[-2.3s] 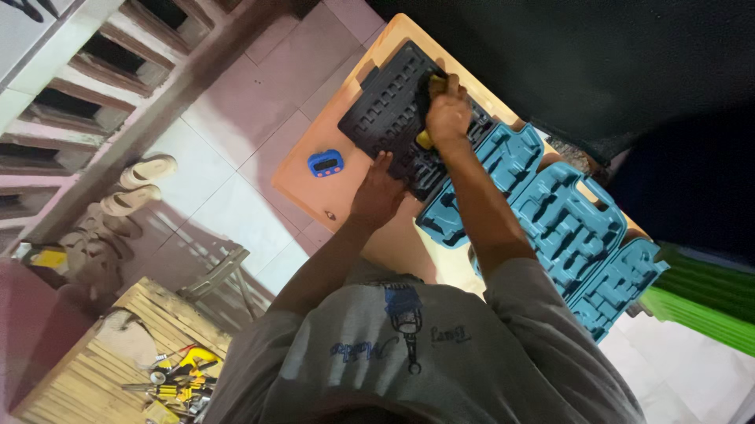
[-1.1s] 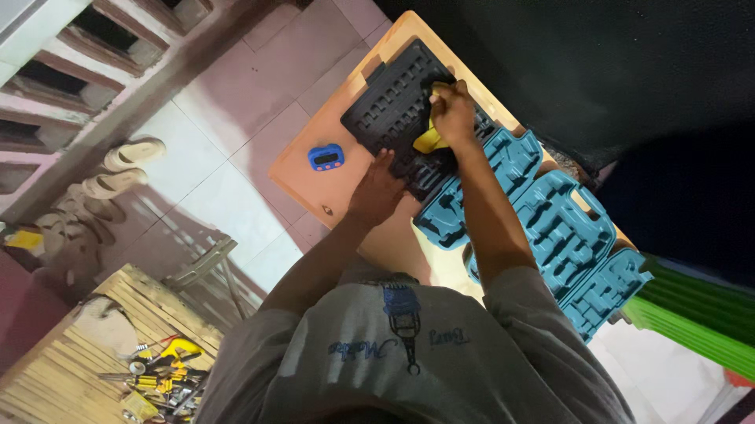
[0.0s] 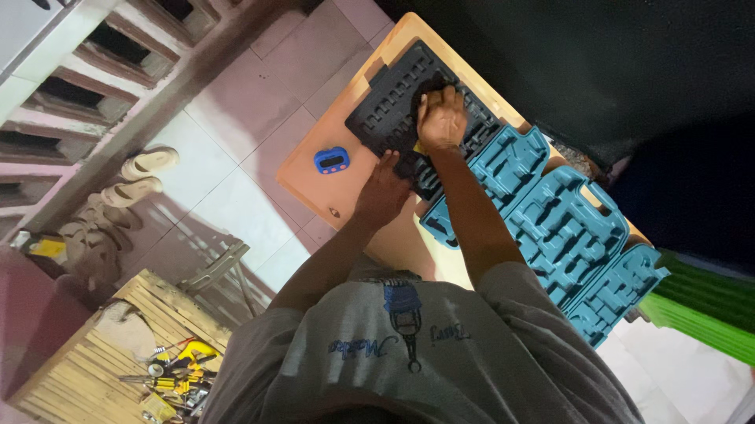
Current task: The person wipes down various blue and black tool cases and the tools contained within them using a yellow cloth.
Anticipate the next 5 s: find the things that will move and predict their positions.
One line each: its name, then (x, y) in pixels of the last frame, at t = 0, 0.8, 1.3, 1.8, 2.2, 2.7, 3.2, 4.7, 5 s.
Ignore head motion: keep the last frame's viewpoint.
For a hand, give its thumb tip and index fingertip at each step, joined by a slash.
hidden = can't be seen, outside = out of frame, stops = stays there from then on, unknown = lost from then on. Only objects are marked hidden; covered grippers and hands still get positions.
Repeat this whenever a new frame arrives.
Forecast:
yellow and black cloth: (427, 115) (430, 121) (429, 120) (429, 120) (428, 123) (422, 125) (419, 119) stops
right hand: (424, 97)/(431, 100) (432, 98)/(435, 106) (417, 113)/(424, 107) (427, 119)/(427, 109) (432, 105)/(435, 107) (408, 118)/(416, 112) (406, 118)/(417, 107) (401, 120)/(410, 115) (392, 135)/(401, 127)

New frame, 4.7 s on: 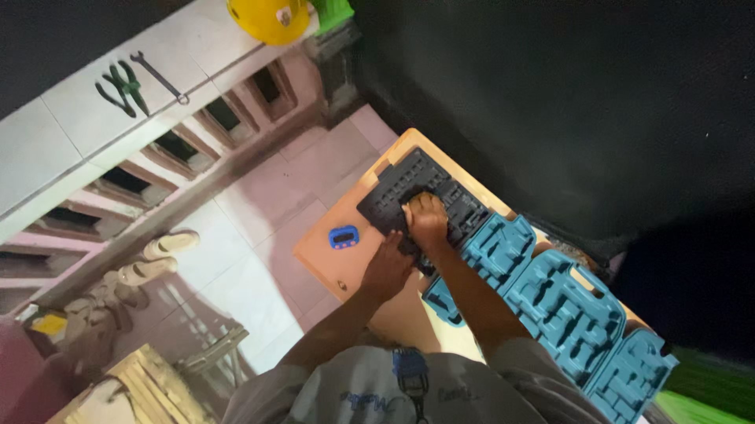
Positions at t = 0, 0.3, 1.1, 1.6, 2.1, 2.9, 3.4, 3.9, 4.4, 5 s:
left hand: (412, 269)/(409, 261) (412, 269)/(409, 263) (412, 268)/(415, 257) (412, 268)/(411, 261) (413, 270)/(414, 259) (413, 269)/(414, 249) (413, 267)/(414, 249) (413, 270)/(404, 239) (414, 270)/(413, 249) (412, 267)/(403, 237)
right hand: (404, 207)/(412, 203) (397, 219)/(404, 212) (395, 224)/(400, 221) (405, 222)/(405, 209) (400, 221)/(403, 212) (393, 224)/(401, 217) (390, 231)/(394, 223) (390, 227)/(399, 220) (391, 231)/(395, 224) (391, 229)/(402, 234)

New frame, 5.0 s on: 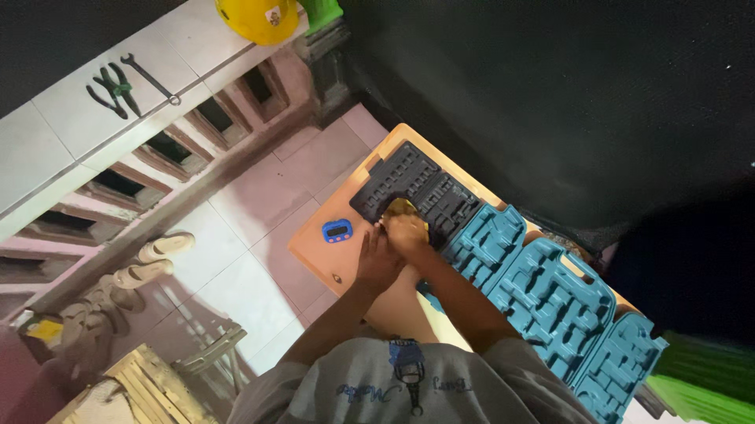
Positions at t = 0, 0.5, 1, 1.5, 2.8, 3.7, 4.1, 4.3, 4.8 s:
yellow and black cloth: (399, 212) (433, 249) (426, 243) (443, 259) (433, 238) (436, 237) (434, 228) (434, 231) (426, 242)
left hand: (405, 259)/(395, 229) (406, 260)/(404, 248) (409, 263)/(405, 252) (411, 263)/(407, 250) (407, 259)/(401, 243) stops
right hand: (383, 222)/(395, 228) (422, 261)/(426, 260) (423, 244)/(427, 232) (443, 252)/(449, 254) (417, 248)/(415, 234) (420, 245)/(418, 231) (422, 239)/(434, 218) (420, 250)/(424, 234) (417, 261)/(415, 254)

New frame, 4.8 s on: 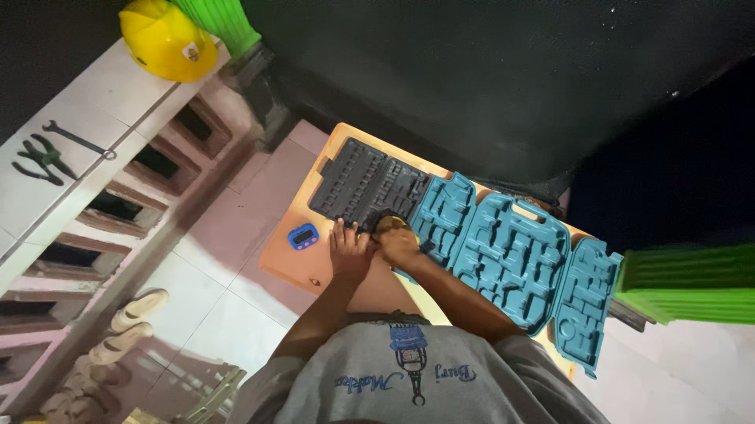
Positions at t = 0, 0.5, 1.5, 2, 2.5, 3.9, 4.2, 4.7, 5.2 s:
yellow and black cloth: (390, 227) (404, 213) (402, 244) (412, 202) (401, 217) (393, 214) (408, 185) (405, 196) (406, 191)
left hand: (376, 244)/(364, 234) (377, 243)/(363, 234) (377, 246)/(363, 236) (377, 245)/(363, 234) (379, 245)/(365, 234) (384, 252)/(381, 232) stops
right hand: (387, 247)/(383, 242) (385, 241)/(389, 218) (392, 251)/(396, 242) (392, 220)/(399, 200) (393, 221)/(398, 209) (389, 211)/(395, 207) (398, 189)/(397, 179) (406, 188)/(404, 181) (394, 209)/(393, 192)

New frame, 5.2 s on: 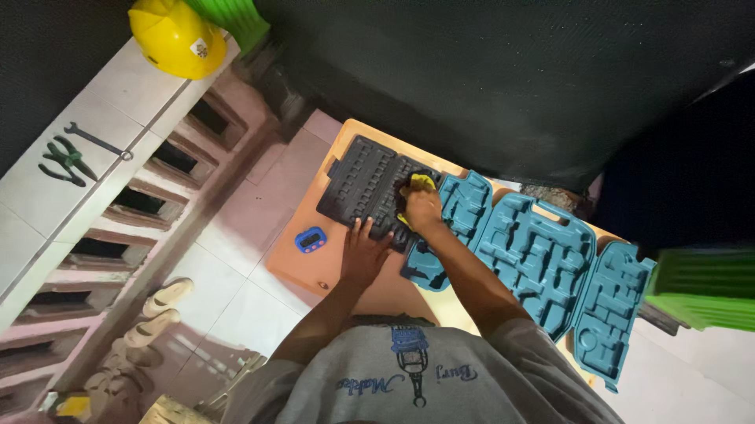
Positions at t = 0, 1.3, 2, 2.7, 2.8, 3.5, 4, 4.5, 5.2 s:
yellow and black cloth: (416, 192) (436, 194) (428, 199) (420, 206) (422, 204) (420, 197) (419, 185) (413, 196) (416, 193)
right hand: (404, 210)/(403, 192) (415, 213)/(424, 193) (408, 219)/(417, 193) (423, 200)/(424, 186) (422, 192)/(423, 187) (411, 204)/(411, 195) (406, 199)/(405, 183) (418, 184)/(421, 178) (418, 180)/(420, 174)

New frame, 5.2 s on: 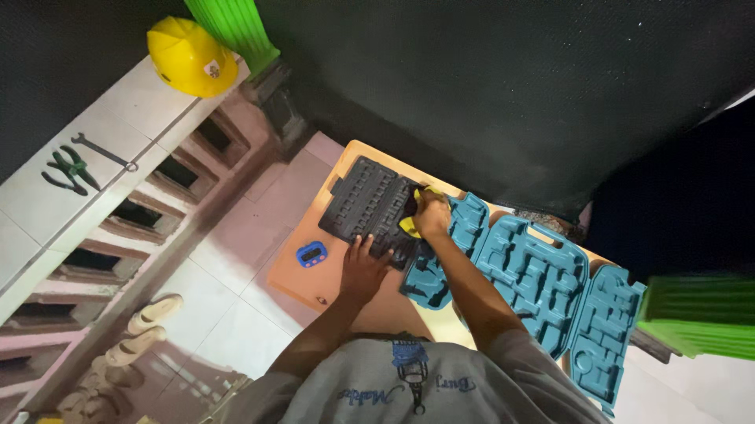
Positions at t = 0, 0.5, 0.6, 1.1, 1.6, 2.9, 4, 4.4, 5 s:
yellow and black cloth: (416, 212) (412, 215) (421, 205) (413, 219) (417, 220) (414, 238) (444, 247) (445, 245) (445, 229)
left hand: (390, 269)/(392, 252) (391, 268)/(393, 251) (391, 268)/(392, 250) (390, 268)/(393, 251) (390, 269)/(392, 251) (390, 269)/(385, 249) (405, 286)/(397, 256) (432, 310)/(418, 265) (431, 313)/(412, 264)
right hand: (418, 199)/(420, 194) (416, 210)/(418, 196) (419, 196)/(417, 188) (416, 209)/(413, 201) (413, 219)/(416, 215) (391, 251)/(395, 237) (453, 233)/(455, 224) (453, 229)/(453, 226) (452, 216)/(450, 206)

